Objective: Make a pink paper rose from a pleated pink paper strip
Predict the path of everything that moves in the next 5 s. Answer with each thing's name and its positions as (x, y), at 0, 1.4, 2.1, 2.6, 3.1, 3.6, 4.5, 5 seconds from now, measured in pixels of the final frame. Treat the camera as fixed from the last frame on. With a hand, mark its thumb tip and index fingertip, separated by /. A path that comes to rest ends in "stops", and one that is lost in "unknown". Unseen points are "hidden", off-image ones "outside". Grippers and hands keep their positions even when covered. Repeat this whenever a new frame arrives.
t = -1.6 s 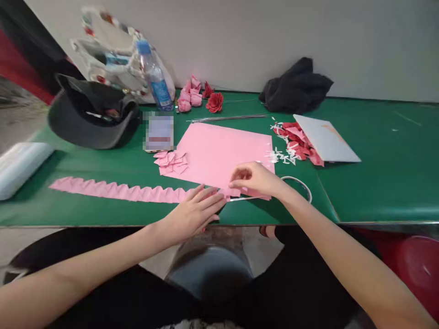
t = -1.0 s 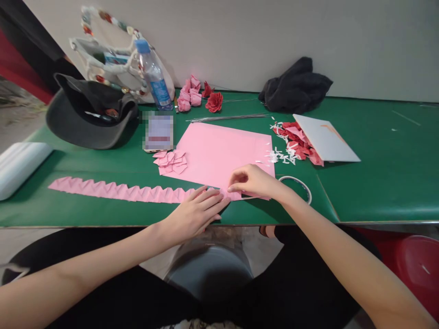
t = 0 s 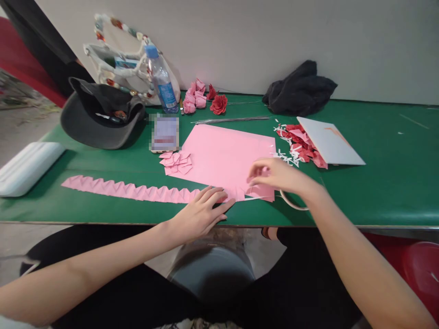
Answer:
pleated pink paper strip: (151, 194) (151, 194) (153, 194) (155, 191) (137, 181) (134, 174) (129, 175) (135, 176)
white tape roll: (296, 196) (301, 208) (284, 201) (267, 199) (251, 198) (291, 189) (309, 192) (303, 193)
left hand: (224, 215)/(236, 201) (222, 220)/(234, 204) (136, 184)/(113, 167) (121, 178)/(101, 172) (135, 170)/(141, 169) (211, 211)/(212, 184) (208, 220)/(214, 194) (212, 224)/(213, 194)
right hand: (249, 184)/(252, 183) (289, 193)/(295, 192) (275, 187)/(280, 187) (261, 182)/(265, 184) (252, 188)/(256, 188) (287, 192)/(292, 195) (320, 195)/(319, 187) (185, 155)/(188, 157)

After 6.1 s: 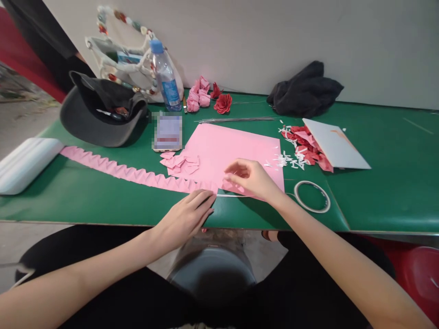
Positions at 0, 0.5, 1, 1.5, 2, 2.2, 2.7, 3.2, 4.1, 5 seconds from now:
folded pink paper petal: (227, 183) (221, 189) (222, 188) (221, 190) (221, 191) (222, 190) (220, 191) hidden hidden hidden
folded pink paper petal: hidden hidden hidden hidden hidden hidden (198, 163) (203, 161) (233, 191) (233, 192)
left hand: (212, 211)/(218, 199) (210, 209)/(216, 200) (211, 211)/(218, 201) (208, 211)/(219, 199) (214, 212)/(220, 196) (214, 211)/(220, 195) (213, 209)/(220, 197) (213, 208)/(219, 198) (216, 205)/(226, 192) (218, 207)/(228, 197)
right hand: (225, 177)/(227, 175) (219, 184)/(223, 184) (220, 183)/(223, 181) (219, 185)/(222, 184) (218, 186)/(222, 185) (219, 187)/(224, 184) (201, 163)/(198, 158) (206, 155)/(203, 149) (229, 186)/(234, 186) (228, 184)/(232, 186)

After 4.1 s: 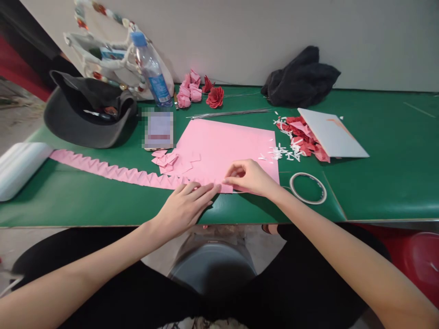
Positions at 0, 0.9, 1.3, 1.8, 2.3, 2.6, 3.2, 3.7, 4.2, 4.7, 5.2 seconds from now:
pleated pink paper strip: (134, 176) (134, 176) (134, 176) (134, 176) (134, 176) (134, 176) (134, 176) (134, 176) (134, 176) (140, 180) (145, 181)
folded pink paper petal: (195, 157) (195, 157) (196, 160) (231, 165) (238, 178) (237, 185) (237, 187) (239, 188) hidden hidden hidden
folded pink paper petal: hidden hidden hidden hidden hidden hidden hidden hidden (185, 167) (243, 179) (243, 186)
left hand: (209, 202)/(218, 188) (211, 204)/(222, 193) (211, 204)/(221, 192) (215, 201)/(225, 195) (219, 204)/(229, 194) (220, 205)/(230, 195) (223, 205)/(232, 194) (224, 205)/(233, 195) (221, 206)/(230, 198) (221, 206)/(232, 195) (225, 206)/(235, 195)
right hand: (221, 182)/(227, 182) (220, 180)/(224, 182) (192, 161)/(193, 157) (229, 169)/(226, 162) (235, 173)/(232, 170) (232, 179)/(235, 180) (231, 182)/(234, 184) (237, 189)/(243, 188) (178, 166)/(178, 159) (239, 170)/(238, 171) (240, 180)/(241, 183)

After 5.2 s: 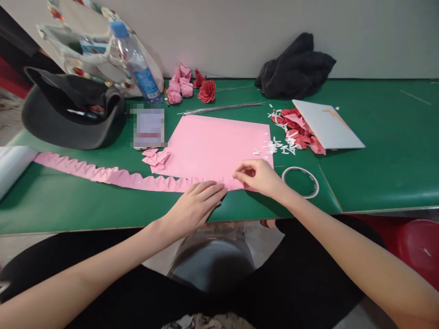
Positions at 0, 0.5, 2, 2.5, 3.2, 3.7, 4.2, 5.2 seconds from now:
folded pink paper petal: hidden hidden hidden (167, 154) (242, 183) (242, 186) (242, 186) (236, 192)
left hand: (219, 204)/(228, 192) (217, 203)/(227, 191) (221, 205)/(229, 193) (218, 206)/(227, 196) (217, 205)/(229, 195) (220, 204)/(231, 194) (228, 206)/(239, 191) (223, 215)/(231, 199)
right hand: (233, 176)/(235, 180) (233, 176)/(236, 180) (200, 165)/(199, 165) (158, 151)/(161, 144) (236, 178)/(240, 175) (238, 180)/(243, 180) (238, 181)/(243, 180) (192, 159)/(190, 155)

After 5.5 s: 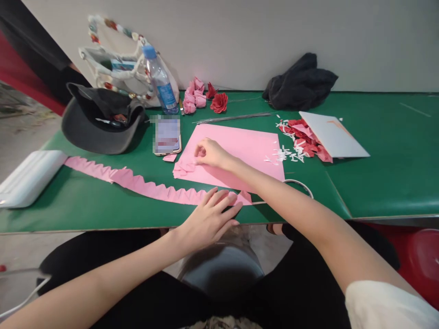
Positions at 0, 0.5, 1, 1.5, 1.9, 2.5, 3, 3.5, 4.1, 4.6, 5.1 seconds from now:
pleated pink paper strip: (156, 190) (154, 192) (161, 191) (164, 191) (169, 191) (169, 191) (169, 191) (169, 191) (164, 194) (154, 193) (152, 193)
white tape roll: (296, 193) (296, 193) (296, 193) (296, 193) (296, 193) (296, 193) (296, 193) (296, 193) (294, 193) (351, 184) (322, 191)
folded pink paper petal: (195, 161) (221, 145) (254, 175) (265, 171) (258, 195) (256, 196) (256, 196) (258, 197) hidden hidden hidden
left hand: (237, 222)/(242, 206) (234, 217)/(243, 206) (237, 218)/(246, 206) (236, 216)/(249, 206) (239, 215)/(250, 207) (240, 215)/(250, 205) (244, 220)/(251, 204) (248, 215)/(255, 205) (247, 222)/(253, 205) (238, 213)/(242, 204) (237, 213)/(242, 204)
right hand: (190, 156)/(190, 151) (220, 143)/(217, 146) (261, 169)/(255, 169) (267, 170)/(256, 169) (252, 187)/(252, 188) (251, 188)/(252, 189) (252, 188)/(253, 190) (280, 183)/(277, 178) (298, 180)/(294, 184) (345, 182)/(356, 183) (300, 169)/(294, 165)

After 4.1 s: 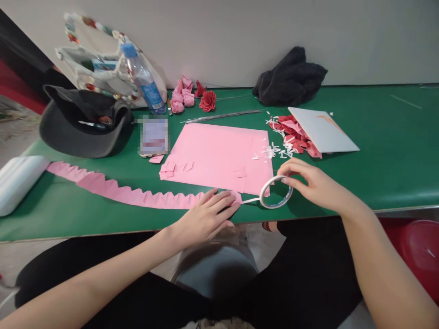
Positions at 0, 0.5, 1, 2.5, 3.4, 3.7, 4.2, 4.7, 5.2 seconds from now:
pleated pink paper strip: (143, 198) (133, 197) (132, 197) (137, 199) (137, 199) (137, 199) (136, 199) (146, 198) (148, 198)
white tape roll: (276, 192) (335, 180) (310, 188) stops
folded pink paper petal: (240, 173) (240, 173) (240, 173) (229, 196) (228, 195) (229, 196) hidden hidden hidden
folded pink paper petal: (188, 166) (188, 166) (188, 166) (188, 166) (188, 166) (187, 166) (228, 166) (239, 194) (241, 193)
left hand: (232, 224)/(240, 206) (222, 214)/(228, 204) (221, 215)/(228, 204) (219, 215)/(223, 211) (221, 215)/(229, 205) (219, 216)/(229, 204) (221, 218)/(232, 203) (225, 215)/(238, 202) (224, 214)/(237, 201)
right hand: (282, 178)/(279, 182) (330, 178)/(342, 178) (285, 167)/(280, 163) (222, 192)/(224, 193) (224, 190)/(227, 190) (188, 169)/(183, 161) (227, 170)/(220, 166) (235, 188)/(238, 187) (238, 187)/(240, 187)

